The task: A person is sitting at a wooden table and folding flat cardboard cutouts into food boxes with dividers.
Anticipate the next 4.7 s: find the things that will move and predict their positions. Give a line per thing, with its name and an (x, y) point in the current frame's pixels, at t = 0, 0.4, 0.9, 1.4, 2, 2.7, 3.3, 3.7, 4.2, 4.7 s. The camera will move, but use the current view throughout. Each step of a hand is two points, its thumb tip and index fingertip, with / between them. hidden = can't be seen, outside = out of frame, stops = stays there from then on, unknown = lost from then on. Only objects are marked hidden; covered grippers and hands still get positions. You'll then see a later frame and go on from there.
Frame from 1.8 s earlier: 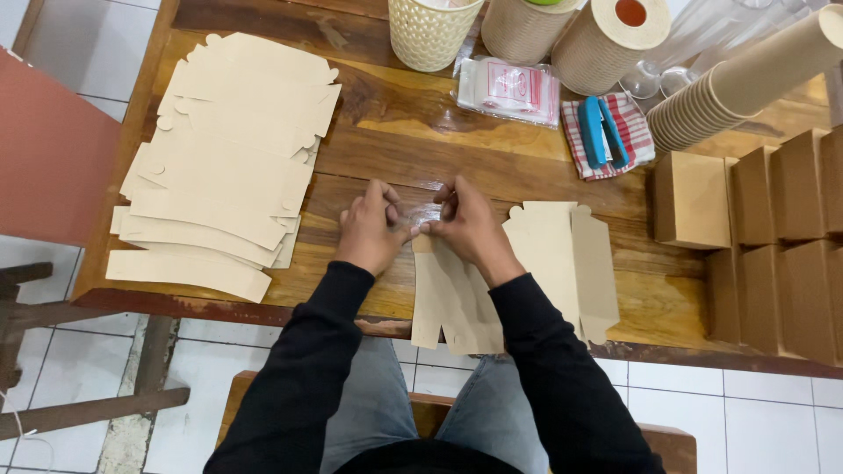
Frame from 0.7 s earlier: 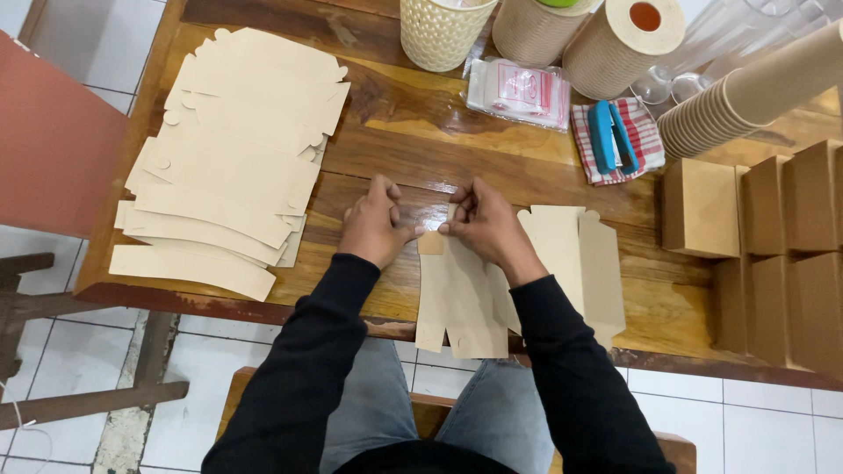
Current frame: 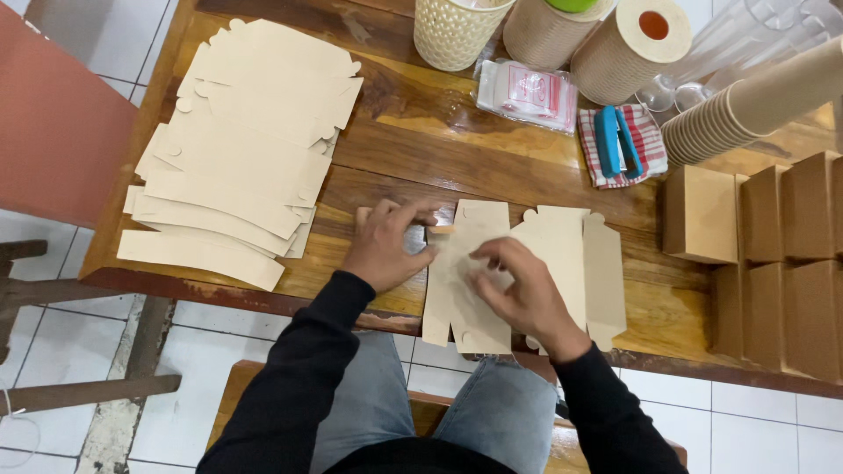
flat kraft cardboard box cutout: (519, 276) (519, 276) (519, 278) (521, 278) (521, 277) (523, 279) (518, 280) (495, 279) stops
left hand: (427, 252)/(436, 211) (431, 242)/(429, 207) (441, 320)/(418, 228) (430, 318)/(412, 225) (430, 318)/(409, 229) (436, 305)/(426, 254) (431, 289)/(427, 256) (401, 284)/(403, 245) (421, 266)/(432, 209) (441, 231)/(422, 172)
right hand: (469, 277)/(469, 256) (442, 336)/(442, 314) (444, 314)/(456, 294) (441, 323)/(457, 296) (445, 323)/(457, 296) (446, 327)/(449, 302) (481, 299)/(474, 276) (474, 253)/(472, 189) (473, 256)/(462, 225) (461, 249)/(460, 243)

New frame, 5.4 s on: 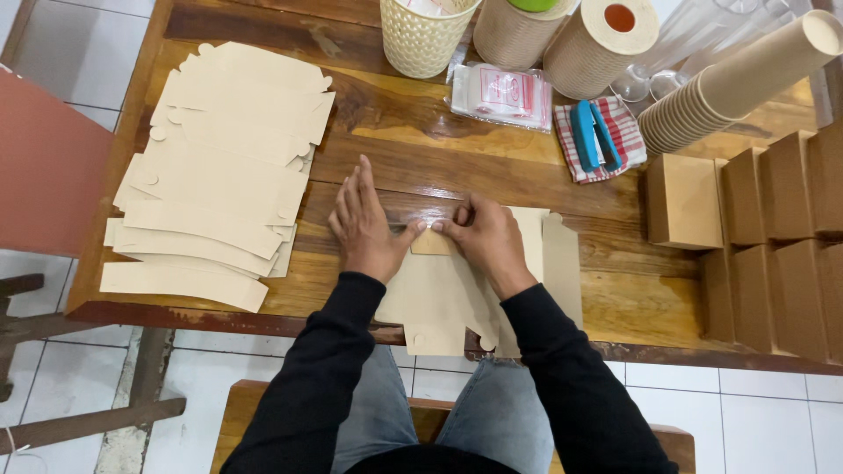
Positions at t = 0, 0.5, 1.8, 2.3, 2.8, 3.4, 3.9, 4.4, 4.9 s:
left hand: (424, 228)/(360, 158) (423, 229)/(356, 164) (403, 258)/(346, 181) (399, 275)/(351, 193) (398, 277)/(354, 197) (435, 323)/(386, 226) (423, 322)/(379, 243) (425, 320)/(363, 251) (417, 319)/(354, 255)
right hand: (440, 228)/(460, 225) (461, 230)/(483, 226) (474, 237)/(484, 224) (463, 238)/(480, 230) (445, 348)/(438, 318) (440, 316)/(453, 300) (441, 324)/(456, 299) (461, 328)/(468, 302) (459, 326)/(469, 300)

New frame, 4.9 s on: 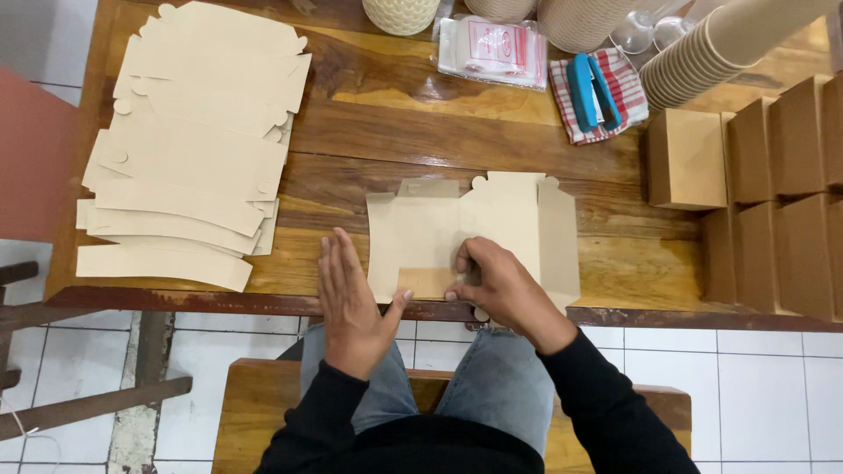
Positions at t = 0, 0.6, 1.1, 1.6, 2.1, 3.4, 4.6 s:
flat kraft cardboard box cutout: (470, 246) (471, 250) (456, 251) stops
left hand: (408, 292)/(338, 228) (393, 261)/(322, 211) (372, 261)/(321, 180) (385, 264)/(406, 234) (430, 238)/(445, 213) (446, 199)/(428, 141) (439, 262)/(436, 242)
right hand: (451, 297)/(461, 270) (452, 306)/(450, 274) (474, 257)/(475, 223) (464, 232)/(468, 194) (463, 214)/(470, 210) (475, 207)/(492, 200) (469, 301)/(474, 280)

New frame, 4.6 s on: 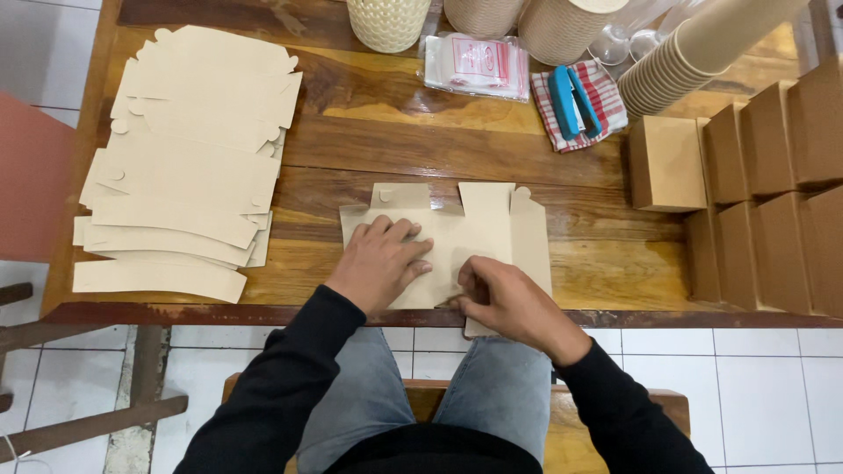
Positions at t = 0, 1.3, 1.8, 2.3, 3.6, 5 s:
flat kraft cardboard box cutout: (445, 258) (445, 259) (446, 257) (433, 257) (417, 260) (419, 259)
left hand: (431, 269)/(427, 250) (438, 305)/(437, 209) (430, 296)/(432, 207) (409, 294)/(419, 245) (429, 274)/(444, 240) (454, 218)/(409, 133)
right hand: (462, 306)/(466, 285) (465, 299)/(475, 281) (471, 296)/(477, 278) (483, 271)/(485, 250) (467, 233)/(482, 233) (480, 217)/(510, 217)

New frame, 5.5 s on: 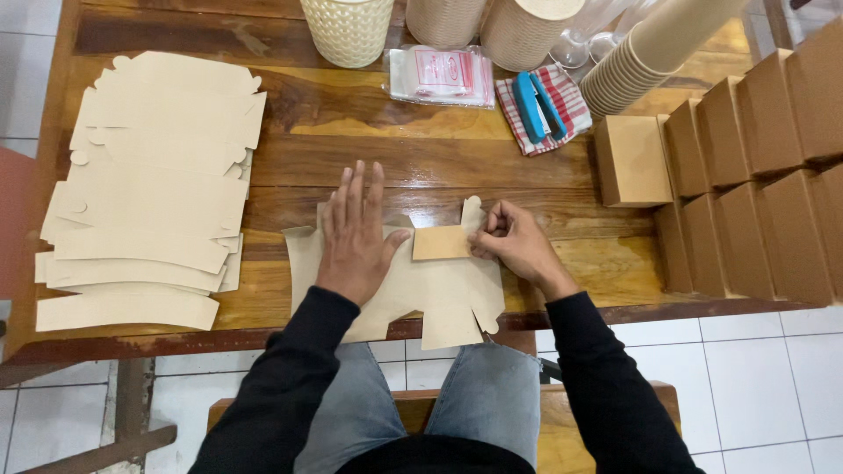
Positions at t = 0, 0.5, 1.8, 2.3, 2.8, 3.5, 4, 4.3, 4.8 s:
left hand: (409, 233)/(377, 165) (396, 275)/(400, 261) (436, 308)/(422, 240) (432, 307)/(424, 228) (431, 297)/(419, 222) (407, 284)/(401, 255) (404, 284)/(421, 249) (443, 267)/(456, 235) (462, 240)/(445, 226)
right hand: (468, 233)/(487, 227) (476, 241)/(488, 237) (450, 309)/(475, 276) (467, 306)/(482, 271) (467, 314)/(470, 266) (488, 239)/(491, 206) (490, 251)/(475, 245) (487, 241)/(476, 238) (470, 229)/(479, 223)

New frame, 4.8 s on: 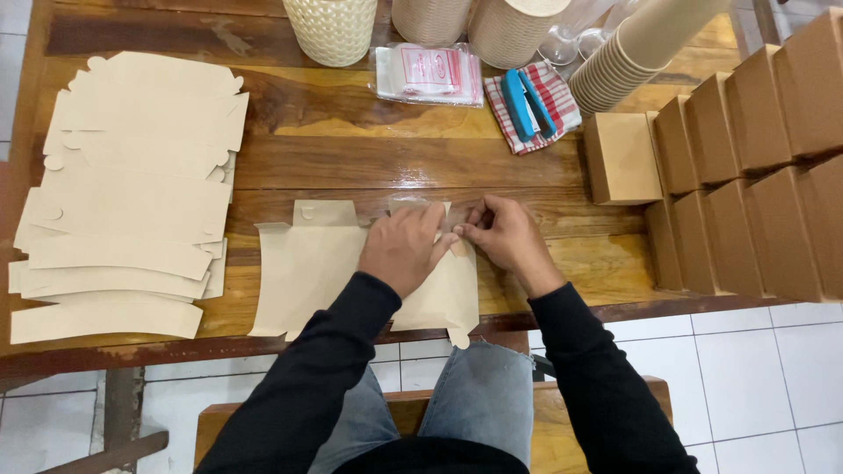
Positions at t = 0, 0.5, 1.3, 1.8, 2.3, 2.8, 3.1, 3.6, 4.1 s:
left hand: (453, 243)/(435, 228) (450, 238)/(427, 204) (449, 236)/(429, 213) (409, 281)/(411, 264) (413, 283)/(420, 274) (425, 311)/(424, 274) (455, 317)/(439, 274) (446, 320)/(439, 279) (445, 318)/(437, 281)
right hand: (461, 231)/(470, 224) (472, 229)/(490, 218) (472, 229)/(493, 216) (472, 242)/(491, 226) (461, 367)/(467, 306) (468, 316)/(480, 294) (464, 320)/(477, 311) (463, 327)/(479, 309) (468, 326)/(483, 312)

